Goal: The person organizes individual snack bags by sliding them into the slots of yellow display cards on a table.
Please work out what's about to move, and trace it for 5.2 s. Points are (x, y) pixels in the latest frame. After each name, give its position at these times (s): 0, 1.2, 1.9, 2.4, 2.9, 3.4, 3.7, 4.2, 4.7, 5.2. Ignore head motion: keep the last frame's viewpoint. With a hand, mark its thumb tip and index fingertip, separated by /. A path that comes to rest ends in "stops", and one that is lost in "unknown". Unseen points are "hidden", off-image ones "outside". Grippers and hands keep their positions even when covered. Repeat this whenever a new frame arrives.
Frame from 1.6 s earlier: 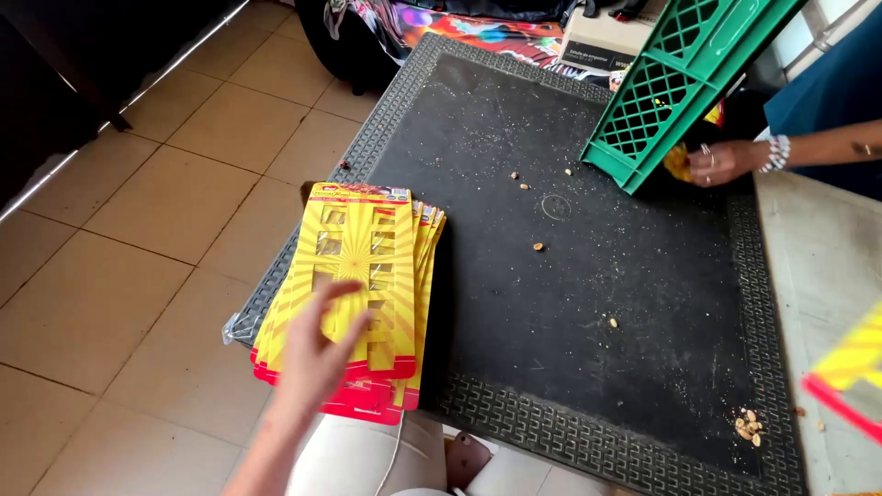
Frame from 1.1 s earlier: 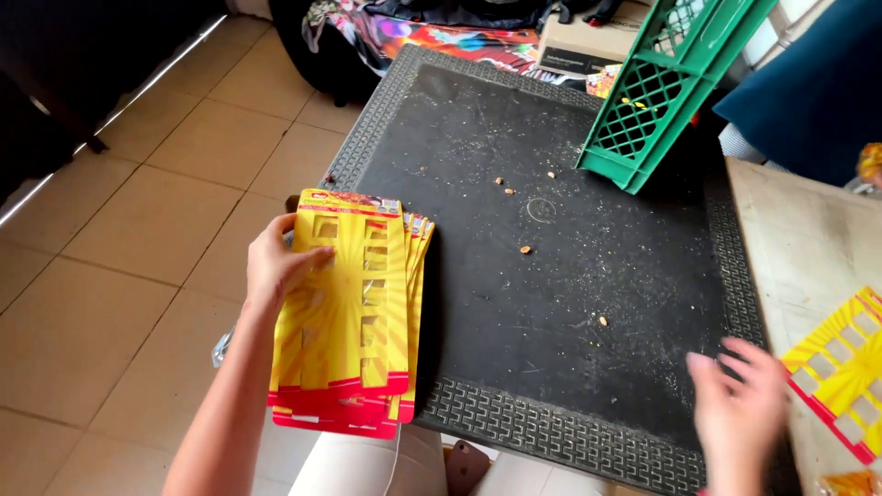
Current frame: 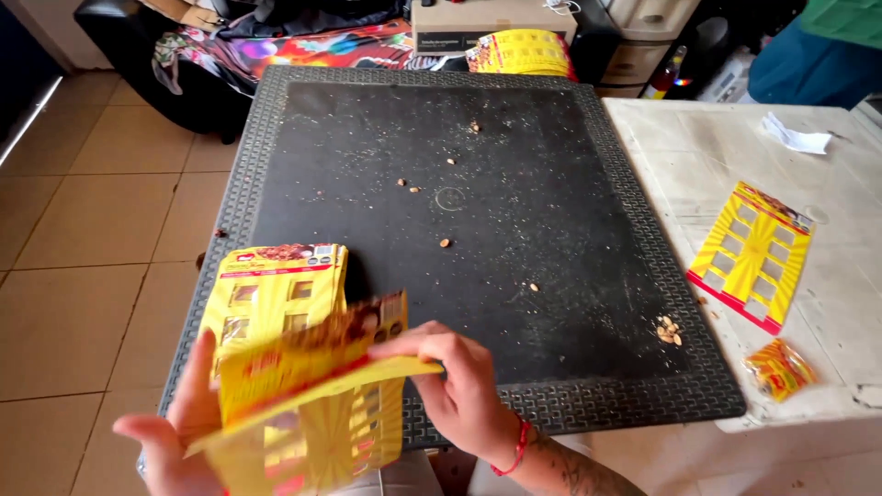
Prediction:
yellow slotted display card: (317, 420) (609, 352) (445, 324) (448, 328) (461, 360) (439, 308) stops
yellow slotted display card: (310, 355) (252, 359) stops
green plastic crate: hidden hidden (298, 25) (298, 25) (298, 25) (298, 25) (298, 25) (343, 72) (347, 80) (361, 83)
left hand: (136, 405)/(217, 320) (326, 325)/(277, 269) (462, 445)/(444, 379) (452, 424)/(456, 388) (465, 472)/(461, 419) (456, 384)/(455, 374) (455, 389)/(449, 375) (461, 389)/(447, 362) (457, 385)/(445, 368) (462, 356)/(445, 354)
right hand: (409, 358)/(406, 361) (691, 318)/(718, 305) (478, 240)/(475, 230) (535, 297)/(536, 279) (415, 280)/(427, 235) (373, 225)/(386, 186) (490, 219)/(522, 190) (440, 172)/(447, 149) (476, 136)/(482, 127) (480, 120)/(469, 118)

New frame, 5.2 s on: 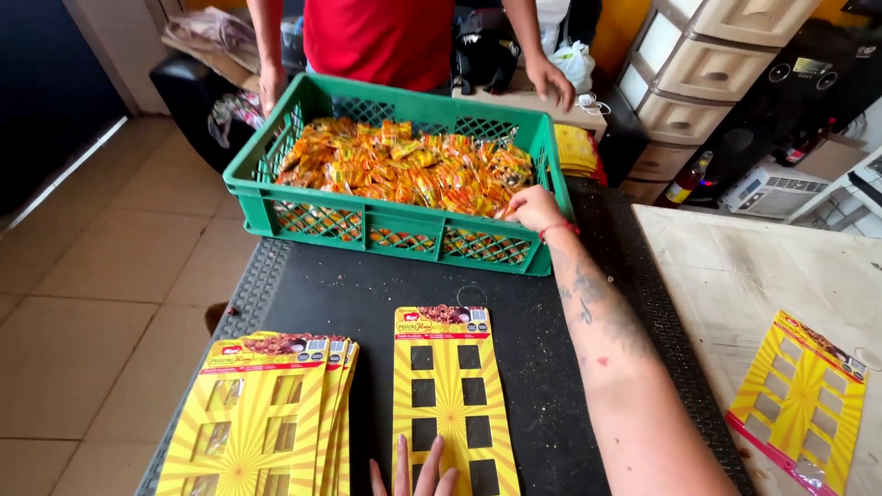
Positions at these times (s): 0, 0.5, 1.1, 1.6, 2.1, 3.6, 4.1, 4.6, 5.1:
orange snack bag: hidden (493, 440) outside outside outside stops
orange snack bag: hidden hidden hidden hidden hidden hidden (586, 332) outside (503, 483)
left hand: (473, 481)/(454, 475) (484, 450)/(498, 427) outside outside outside (477, 486)/(472, 477) outside/(512, 490) outside/(491, 482) (468, 431)/(462, 427)
right hand: (514, 217)/(504, 214) (535, 488)/outside outside outside (541, 443)/(545, 446) (505, 484)/(512, 466) (573, 334)/(584, 325) outside/(523, 482) (502, 427)/(501, 419)

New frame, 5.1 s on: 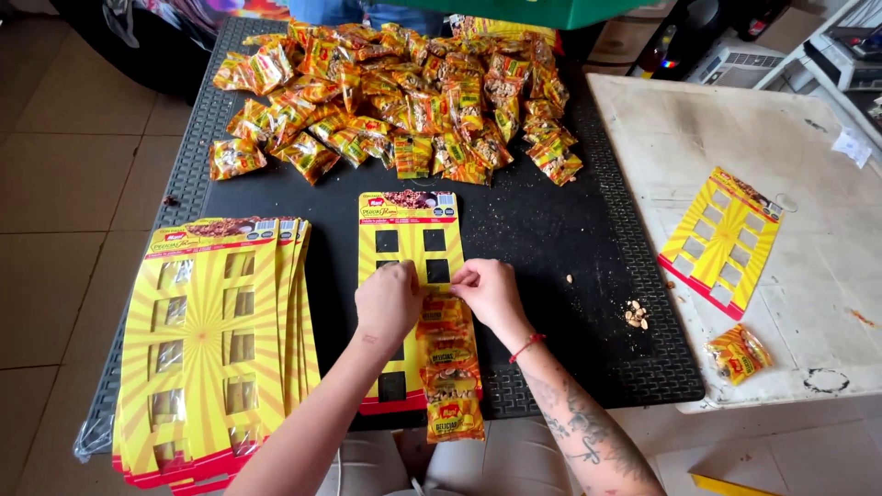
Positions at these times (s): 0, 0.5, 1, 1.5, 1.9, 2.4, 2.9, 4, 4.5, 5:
orange snack bag: (466, 171) (465, 174) (456, 304) (443, 279) (440, 292) stops
orange snack bag: (555, 161) (555, 161) (555, 161) (555, 161) (549, 163) (491, 231) (444, 243) (433, 246) stops
orange snack bag: hidden hidden (490, 155) (490, 155) (490, 155) (490, 155) (490, 155) (451, 211) (393, 399) (395, 403)
left hand: (420, 295)/(413, 292) (442, 290)/(440, 284) (458, 291)/(456, 294) (431, 258)/(422, 246) (466, 283)/(453, 266) (470, 232)/(463, 238) (415, 240)/(421, 240) (432, 219)/(427, 219) (414, 389)/(403, 373) (373, 372)/(373, 376)
right hand: (450, 288)/(449, 281) (483, 203)/(476, 187) (477, 279)/(481, 272) (463, 231)/(470, 218) (539, 186)/(563, 163) (498, 239)/(494, 226) (459, 258)/(468, 228) (464, 230)/(463, 227) (418, 372)/(416, 371) (417, 370)/(420, 368)

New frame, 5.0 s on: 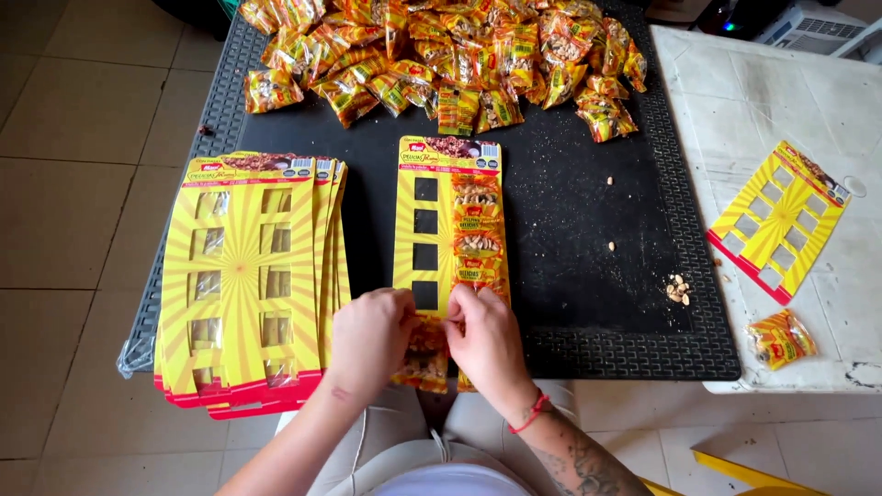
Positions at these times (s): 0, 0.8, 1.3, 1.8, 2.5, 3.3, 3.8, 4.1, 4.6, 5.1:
orange snack bag: (458, 110) (451, 108) (444, 270) (419, 316) (421, 321) (424, 328) stops
orange snack bag: hidden hidden (483, 102) (483, 102) (489, 103) (467, 248) (420, 295) (421, 270) (424, 278) (429, 287)
orange snack bag: (606, 118) (606, 118) (606, 118) (606, 118) (606, 118) (606, 118) (606, 118) (606, 118) (609, 107) (485, 223)
left hand: (406, 320)/(406, 324) (448, 321)/(434, 278) (420, 254)/(421, 257) (405, 283)/(408, 284) (489, 340)/(441, 271) (443, 263)/(434, 269) (413, 264)/(416, 265) (399, 247)/(400, 238) (478, 308)/(445, 241) (471, 251)/(453, 262)
right hand: (451, 322)/(456, 320) (454, 121)/(465, 104) (444, 312)/(455, 269) (437, 286)/(434, 274) (485, 126)/(496, 99) (502, 235)/(503, 247) (436, 262)/(426, 251) (435, 240)/(426, 229) (586, 140)/(601, 124) (517, 234)/(533, 220)

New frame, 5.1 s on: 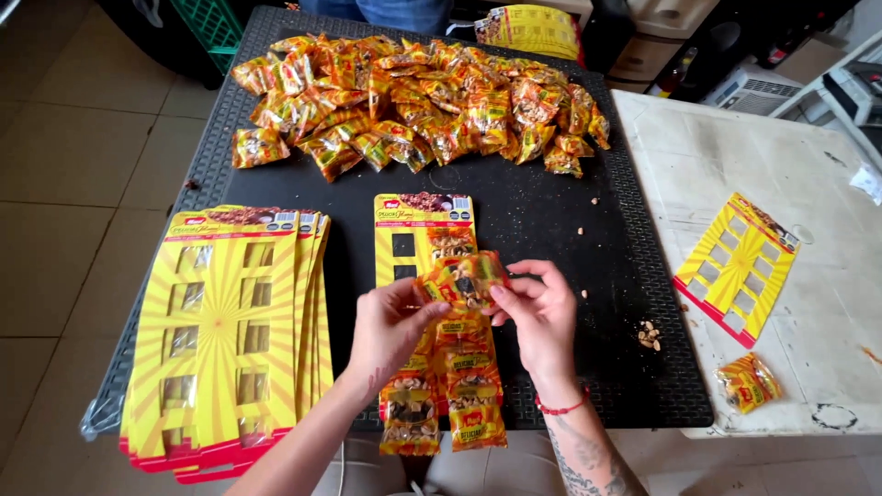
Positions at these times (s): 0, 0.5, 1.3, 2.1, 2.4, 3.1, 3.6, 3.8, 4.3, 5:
yellow slotted display card: (430, 303) (430, 303) (430, 303) (430, 303) (430, 303) (430, 303) (430, 303) (426, 302) (475, 311) (631, 289)
orange snack bag: (463, 282) (407, 287) stops
orange snack bag: (564, 161) (564, 161) (557, 150) (444, 286) (462, 303) (421, 347) (410, 250) (408, 251) (612, 233) (612, 233)
left hand: (452, 306)/(434, 316) (412, 328)/(423, 338) (468, 328)/(428, 260) (451, 295)/(450, 282) (467, 331)/(446, 256) (386, 322)/(400, 303) (377, 321)/(379, 298) (416, 391)/(413, 372) (400, 421)/(389, 409) (235, 290)/(221, 261)
right hand: (494, 289)/(510, 275) (418, 270)/(421, 251) (535, 174)/(545, 171) (452, 333)/(467, 319) (468, 292)/(468, 300) (434, 334)/(442, 301) (402, 222)/(402, 221) (393, 227)/(396, 216) (417, 371)/(439, 301) (391, 309)/(405, 254)

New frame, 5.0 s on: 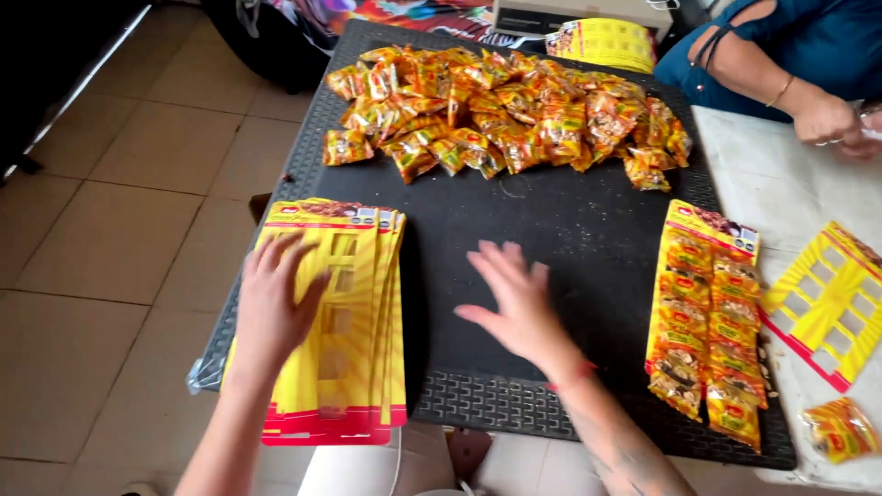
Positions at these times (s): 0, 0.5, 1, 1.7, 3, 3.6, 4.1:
yellow slotted display card: (314, 320) (312, 319) (322, 304) (477, 317) (526, 280) stops
orange snack bag: hidden hidden hidden hidden (542, 358) (537, 393) (531, 374)
left hand: (327, 275)/(318, 248) (374, 224)/(368, 213) (263, 216)/(276, 189) (534, 205)/(548, 182) (513, 337)/(506, 321) (500, 410)/(507, 367) (493, 356)/(499, 343)
right hand: (462, 308)/(478, 256) (377, 283)/(375, 248) (366, 289)/(374, 234) (498, 338)/(505, 309) (573, 356)/(578, 354) (541, 362)/(542, 366) (517, 378)/(528, 359)

